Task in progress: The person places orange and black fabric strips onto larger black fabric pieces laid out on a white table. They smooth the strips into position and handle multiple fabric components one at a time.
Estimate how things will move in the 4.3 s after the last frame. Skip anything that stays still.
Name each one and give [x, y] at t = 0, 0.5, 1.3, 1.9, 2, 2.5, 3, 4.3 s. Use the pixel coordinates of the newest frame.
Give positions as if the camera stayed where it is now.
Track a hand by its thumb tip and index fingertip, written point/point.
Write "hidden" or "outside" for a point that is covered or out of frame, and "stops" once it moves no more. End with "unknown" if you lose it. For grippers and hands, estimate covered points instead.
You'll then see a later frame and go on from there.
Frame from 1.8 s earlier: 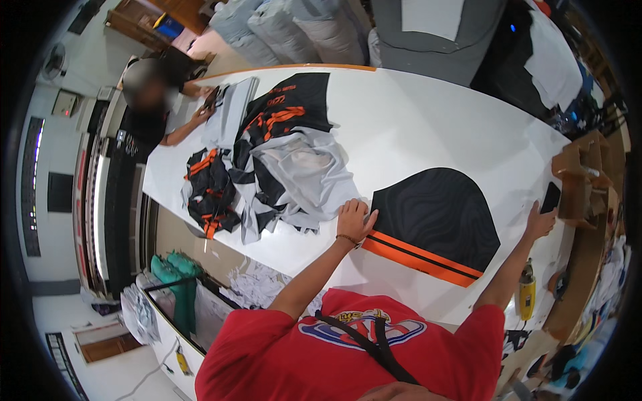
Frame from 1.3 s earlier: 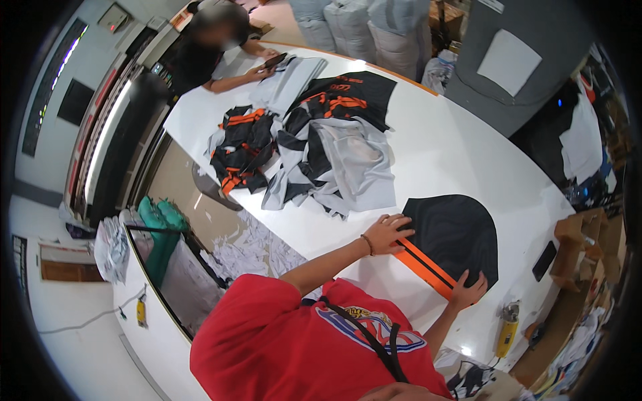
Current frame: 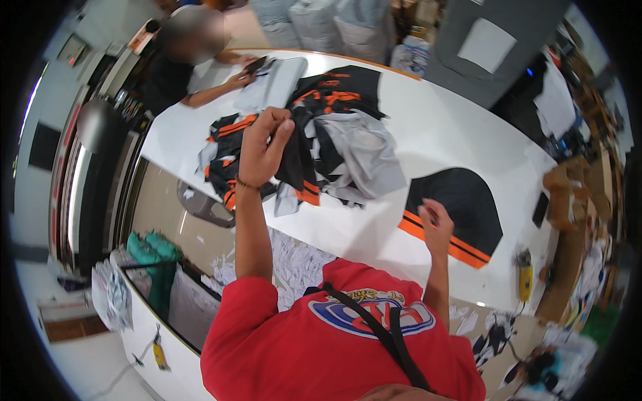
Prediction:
black sleeve panel with orange stripes: [297, 162] [410, 224] [410, 233] [462, 119] [461, 111] [443, 125] [439, 130] [439, 130]
left hand: [288, 123]/[284, 125] [391, 178]/[388, 171] [372, 213]/[375, 209] [420, 80]/[413, 66] [418, 77]/[414, 66] [403, 137]/[406, 127] [335, 152]/[333, 147] [369, 149]/[372, 144]
right hand: [423, 211]/[425, 203] [437, 241]/[438, 228] [438, 263]/[438, 262] [508, 146]/[511, 146] [504, 142]/[508, 141] [471, 163]/[478, 157] [461, 206]/[479, 200] [368, 196]/[371, 178]

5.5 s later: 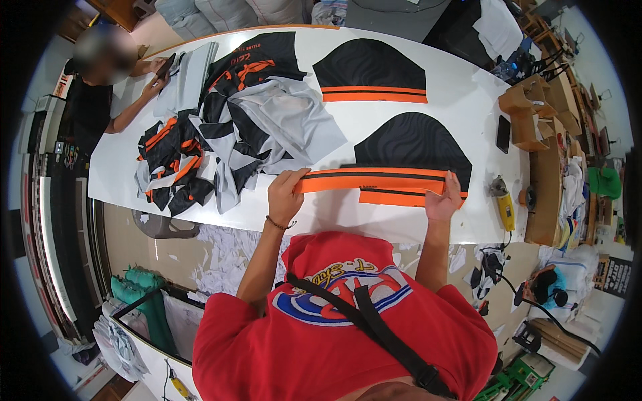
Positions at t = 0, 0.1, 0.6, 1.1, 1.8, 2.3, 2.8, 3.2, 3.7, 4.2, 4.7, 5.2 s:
black sleeve panel with orange stripes: [371, 178] [375, 177] [332, 176] [305, 197] [301, 214] stops
black sleeve panel with orange stripes: hidden hidden hidden hidden [224, 175] [300, 168] [300, 162] [306, 169] [306, 194] [297, 195] [274, 194] [274, 194]
black sleeve panel with orange stripes: hidden hidden hidden hidden hidden hidden hidden hidden [177, 176] [170, 170] [249, 135] [306, 159]
left hand: [300, 185]/[307, 170] [299, 183]/[307, 167] [274, 183]/[283, 166] [274, 202]/[267, 188] [214, 154]/[228, 161] [279, 166]/[276, 164] [308, 179]/[301, 181] [309, 187]/[305, 179] [272, 183]/[271, 179] [179, 162]/[176, 164] [181, 120]/[184, 114] [268, 164]/[264, 158]
right hand: [449, 175]/[448, 176] [454, 174]/[456, 177] [411, 181]/[409, 187] [330, 220]/[326, 198] [314, 183]/[317, 156] [333, 180]/[334, 175] [306, 191]/[307, 188] [324, 187]/[325, 166] [329, 226]/[321, 208] [326, 225]/[321, 196] [293, 191]/[309, 144] [366, 162]/[361, 157]

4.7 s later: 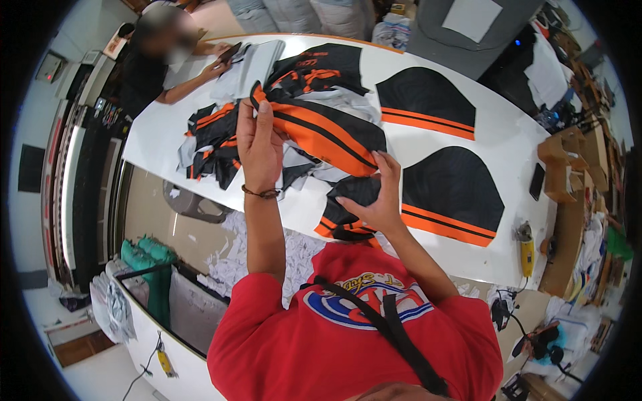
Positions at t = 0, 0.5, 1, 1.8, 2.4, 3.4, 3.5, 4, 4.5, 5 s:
black sleeve panel with orange stripes: [323, 135] [364, 171] [352, 221] stops
black sleeve panel with orange stripes: hidden hidden hidden [230, 148] [219, 107] [370, 173] [370, 176] [367, 177] [381, 196] [445, 169]
left hand: [261, 104]/[265, 100] [328, 167]/[326, 161] [284, 161]/[273, 159] [238, 129]/[226, 135] [186, 76]/[195, 78] [325, 132]/[324, 141] [325, 135]/[324, 144] [319, 138]/[322, 143] [321, 136]/[326, 136] [388, 122]/[392, 125]
right hand: [346, 197]/[370, 157] [416, 185]/[413, 180] [364, 241]/[368, 212] [381, 214]/[383, 201] [372, 205]/[373, 195] [429, 183]/[427, 175] [428, 185]/[426, 177] [417, 198]/[421, 181] [454, 237]/[462, 215] [511, 201]/[517, 196]

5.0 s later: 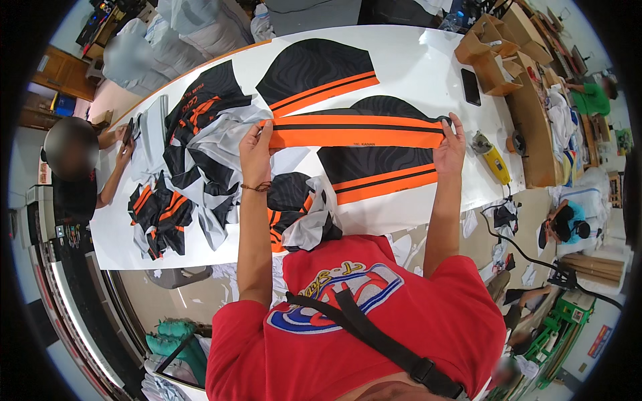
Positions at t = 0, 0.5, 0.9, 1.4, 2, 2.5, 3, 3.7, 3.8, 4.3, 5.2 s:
black sleeve panel with orange stripes: [356, 130] [370, 147] [378, 90] [382, 129] [383, 147] stops
black sleeve panel with orange stripes: hidden hidden hidden hidden hidden hidden hidden [175, 231] [171, 233] [144, 227] [281, 202]
left hand: [267, 124]/[275, 123] [278, 145]/[284, 144] [286, 102]/[293, 102] [335, 170]/[334, 173] [337, 188]/[335, 194] [339, 191]/[336, 196] [342, 192]/[339, 196] [191, 215]/[183, 213] [182, 215]/[177, 214] [99, 219]/[98, 213] [262, 221]/[254, 211]
right hand: [443, 125]/[449, 116] [464, 130]/[470, 119] [474, 90]/[478, 82] [446, 141]/[450, 135] [447, 156]/[451, 149] [450, 161]/[452, 154] [452, 162]/[456, 155] [439, 145]/[442, 139] [432, 141]/[434, 135] [335, 159]/[332, 143] [323, 215]/[318, 205]

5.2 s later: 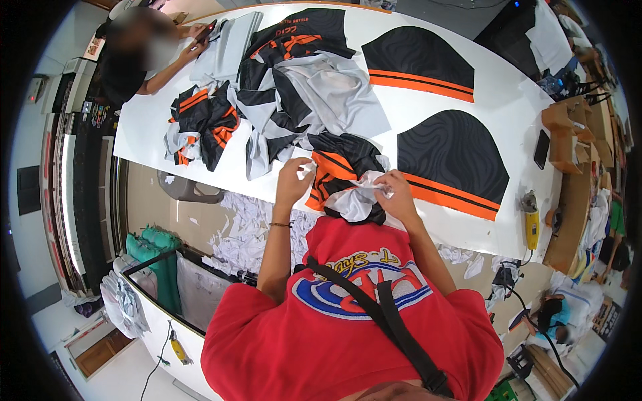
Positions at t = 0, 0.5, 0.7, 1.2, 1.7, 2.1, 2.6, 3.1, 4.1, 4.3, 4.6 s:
black sleeve panel with orange stripes: [343, 163] [353, 158] [357, 162] [354, 171] [393, 171] [383, 179] [483, 110] [504, 113] stops
left hand: [313, 173]/[310, 160] [331, 167]/[337, 159] [328, 168]/[332, 160] [326, 157]/[324, 151] [359, 179]/[360, 152] [380, 173]/[381, 171] [345, 148]/[347, 142] [319, 148]/[317, 142] [238, 128]/[231, 124] [233, 133]/[223, 129] [232, 137]/[221, 136]
right hand: [376, 194]/[376, 182] [384, 178]/[384, 174] [390, 178]/[393, 177] [376, 200]/[378, 190] [432, 177]/[431, 163] [378, 195]/[378, 177] [496, 118]/[500, 111] [471, 136]/[476, 131] [409, 165]/[409, 159] stops

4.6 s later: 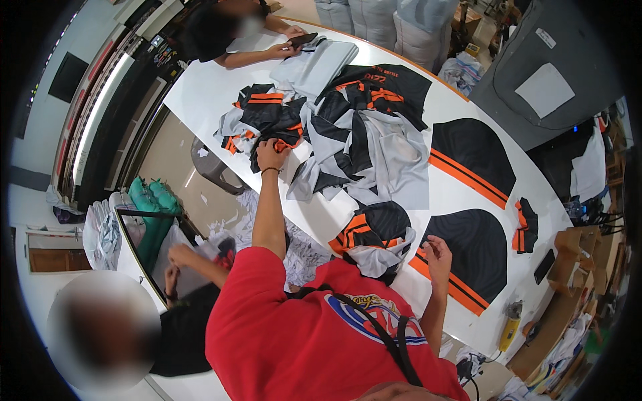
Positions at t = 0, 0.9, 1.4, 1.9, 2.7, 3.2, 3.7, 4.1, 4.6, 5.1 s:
black sleeve panel with orange stripes: [273, 145] [351, 213] [420, 215] [411, 230] [378, 237] stops
black sleeve panel with orange stripes: hidden hidden hidden hidden hidden [239, 123] [357, 212] [390, 239] [412, 223] [412, 220]
left hand: [286, 150]/[275, 143] [353, 132]/[355, 131] [360, 178]/[368, 184] [364, 193]/[371, 193] [285, 137]/[274, 134] [248, 111]/[243, 115] [384, 195]/[387, 193] [376, 213]/[390, 200] [377, 198]/[374, 191] [382, 230]/[386, 211]
right hand: [426, 244]/[428, 238] [384, 222]/[409, 192] [459, 232]/[462, 237] [466, 243]/[467, 251] [408, 261]/[413, 255] [403, 258]/[407, 253] [400, 244]/[428, 217] [430, 243]/[425, 248] [459, 243]/[452, 245] [430, 238]/[429, 237]

